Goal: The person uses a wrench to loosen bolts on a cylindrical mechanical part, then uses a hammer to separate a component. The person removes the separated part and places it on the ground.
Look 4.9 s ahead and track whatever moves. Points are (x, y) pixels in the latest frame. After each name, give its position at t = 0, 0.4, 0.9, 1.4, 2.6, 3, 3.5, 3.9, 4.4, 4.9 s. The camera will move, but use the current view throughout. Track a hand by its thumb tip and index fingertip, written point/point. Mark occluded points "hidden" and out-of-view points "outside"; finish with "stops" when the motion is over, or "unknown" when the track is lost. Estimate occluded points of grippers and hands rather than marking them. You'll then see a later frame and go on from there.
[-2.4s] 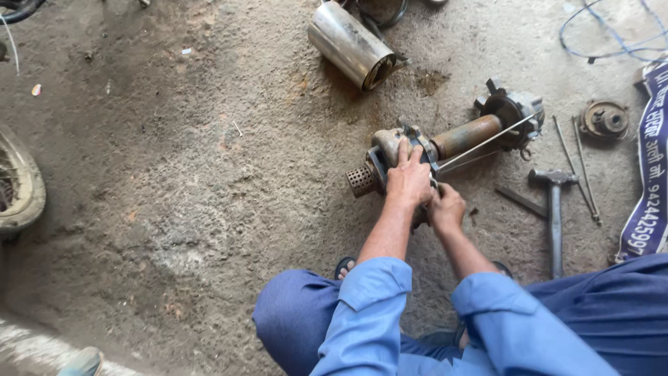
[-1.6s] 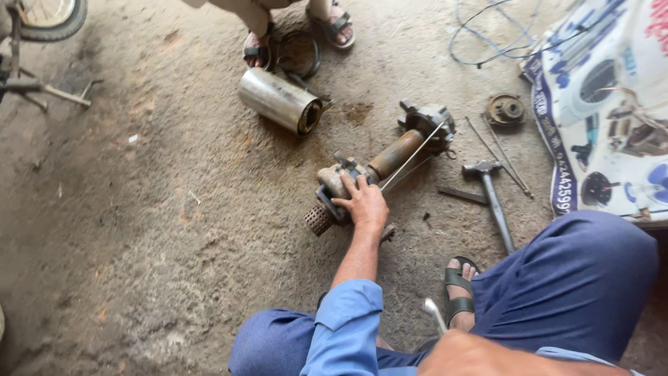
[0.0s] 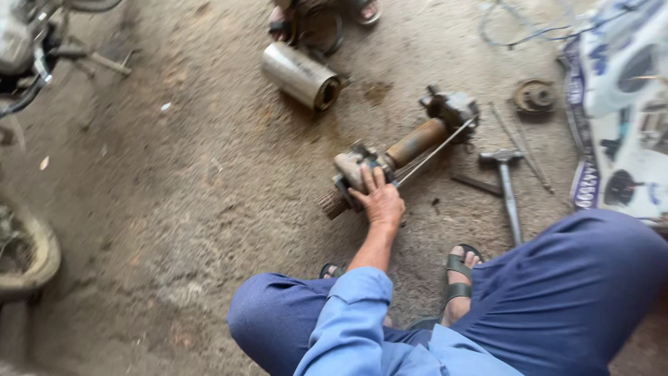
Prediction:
steel ring wrench: hidden (444, 137) (426, 161) (421, 161) (401, 189) (394, 140) (367, 112) (385, 170) (390, 157) (378, 149)
left hand: (397, 199)/(387, 181) (395, 198)/(390, 191) (393, 196)/(389, 192) (391, 196)/(388, 191) (369, 179)/(357, 153) (382, 176)/(362, 153) (385, 174)/(360, 153) (382, 176)/(356, 152) (378, 170)/(358, 150) (382, 170)/(363, 154)
right hand: (599, 351)/(577, 323) (436, 152)/(442, 147) (426, 169)/(427, 160) (421, 165)/(421, 166) (403, 189)/(402, 182) (379, 144)/(383, 146) (361, 140)/(365, 134) (389, 180)/(388, 172) (400, 161)/(411, 167) (366, 130)/(375, 125)

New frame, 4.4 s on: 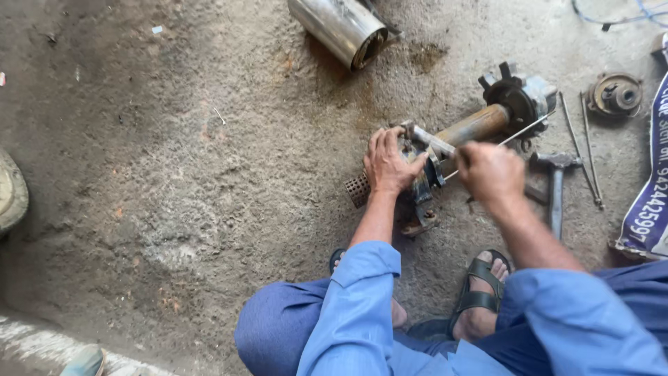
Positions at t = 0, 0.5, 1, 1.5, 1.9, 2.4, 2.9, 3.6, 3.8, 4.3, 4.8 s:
steel ring wrench: (443, 147) (430, 135) (417, 122) (434, 158) (441, 167) (461, 162) (467, 159) (472, 160) (473, 159) (480, 157) (479, 159)
left hand: (423, 159)/(402, 130) (428, 159)/(408, 135) (420, 148)/(411, 135) (408, 143)/(403, 131) (412, 142)/(405, 137) (407, 134)/(405, 133) (407, 135)/(405, 133) (410, 134)/(409, 135) (408, 134)/(405, 131) (410, 136)/(403, 129) (409, 141)/(402, 135)
right hand: (456, 154)/(466, 163) (425, 111)/(437, 107) (424, 105)/(430, 100) (439, 171)/(445, 178) (442, 187)/(445, 192) (459, 180)/(460, 185) (464, 178)/(463, 188) (467, 176)/(465, 185) (469, 177)/(466, 186) stops

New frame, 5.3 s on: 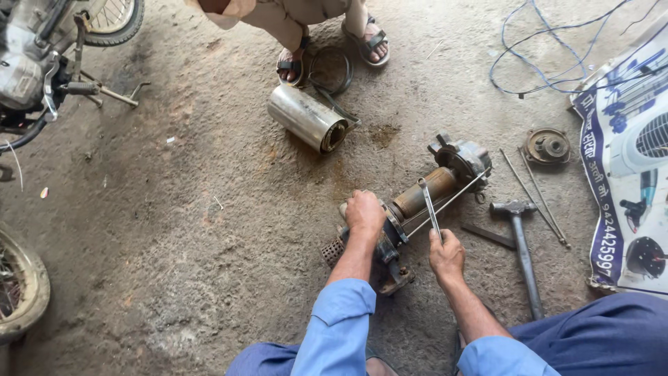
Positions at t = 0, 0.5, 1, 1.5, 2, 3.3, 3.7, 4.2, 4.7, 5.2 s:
rusty pump assembly with rotor shaft and tie rods: (409, 203) (410, 201) (408, 204) (411, 205) (411, 204) (409, 206) (411, 205) (407, 205) (397, 204) (379, 186)
steel ring wrench: (432, 214) (437, 212) (452, 213) (469, 245) (467, 238) stops
left hand: (375, 206)/(369, 201) (373, 206)/(368, 198) (374, 203)/(368, 198) (375, 207)/(364, 198) (379, 212)/(368, 200) (431, 259)/(428, 258) (356, 274)/(361, 280) (380, 269)/(384, 274) (347, 247)/(364, 255) (299, 197)/(294, 196)
right hand: (433, 228)/(435, 234) (437, 223)/(440, 229) (451, 222)/(453, 230) (461, 249)/(467, 257) (442, 250)/(451, 251) (427, 259)/(430, 256) (415, 276)/(400, 252) (404, 276)/(399, 261) (367, 241)/(373, 206) (358, 200)/(355, 190)

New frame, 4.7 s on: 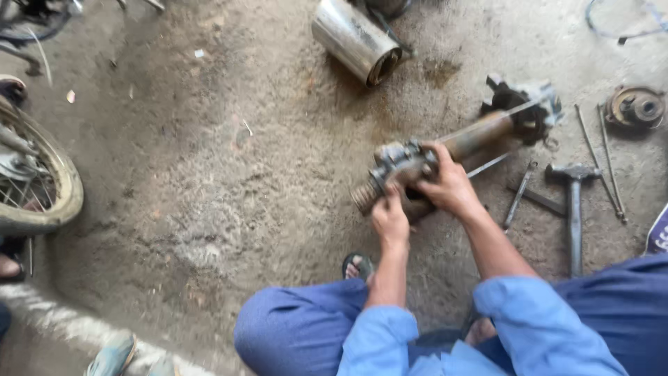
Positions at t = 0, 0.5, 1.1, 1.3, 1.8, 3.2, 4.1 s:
rusty pump assembly with rotor shaft and tie rods: (455, 146) (434, 125) (423, 116) (422, 113) stops
steel ring wrench: (519, 196) (519, 196) (518, 191) (519, 192) (440, 184) (427, 175) (425, 170)
left hand: (388, 187)/(401, 198) (341, 127)/(335, 125) (346, 117)/(333, 112) (346, 115)/(331, 111) (345, 114)/(330, 112) (344, 112)/(329, 109) (352, 119)/(333, 113)
right hand: (412, 183)/(425, 146) (407, 137)/(404, 127) (492, 201)/(505, 204) (503, 199)/(525, 197) (446, 198)/(444, 191) (427, 189)/(434, 177) (430, 181)/(432, 179)

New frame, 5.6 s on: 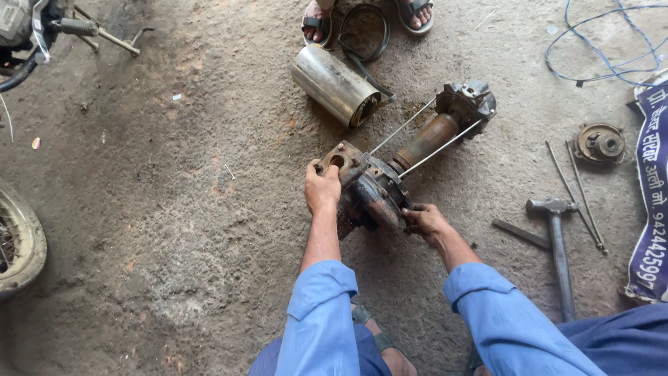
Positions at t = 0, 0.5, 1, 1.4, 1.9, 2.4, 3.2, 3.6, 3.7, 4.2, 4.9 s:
right hand: (399, 207)/(399, 208) (401, 206)/(400, 212) (401, 205)/(400, 208) (400, 206)/(401, 211) (401, 204)/(407, 198) (402, 208)/(409, 196) (404, 208)/(413, 198) (401, 209)/(411, 195) (403, 210)/(410, 193) (405, 209)/(416, 198) (423, 213)/(424, 204)

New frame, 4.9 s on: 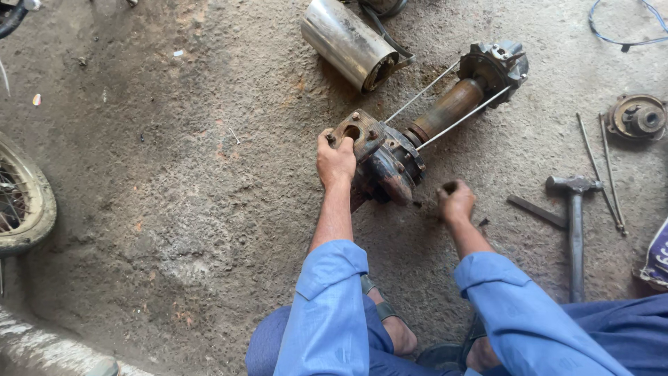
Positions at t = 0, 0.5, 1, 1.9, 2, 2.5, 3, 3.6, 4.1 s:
rusty pump assembly with rotor shaft and tie rods: (422, 127) (423, 128) (426, 133) (437, 146) (434, 145) (426, 140) (426, 142) (423, 146) (422, 149)
steel hammer: (576, 228) (576, 228) (576, 221) (551, 144) (546, 115) (479, 125) (496, 111) (573, 79) (554, 109)
left hand: (348, 138)/(328, 129) (348, 139)/(328, 130) (359, 149)/(334, 138) (391, 182)/(363, 168) (394, 182)/(365, 168) (390, 184)/(365, 173) (389, 188)/(368, 176) (388, 190)/(363, 178) (388, 193)/(363, 182)
right hand: (435, 185)/(437, 176) (437, 203)/(429, 195) (556, 225)/(587, 223) (516, 137)/(534, 137) (520, 126)/(542, 121) (487, 139)/(496, 130) (498, 126)/(507, 120) (538, 86)/(547, 95) (524, 112)/(531, 116)

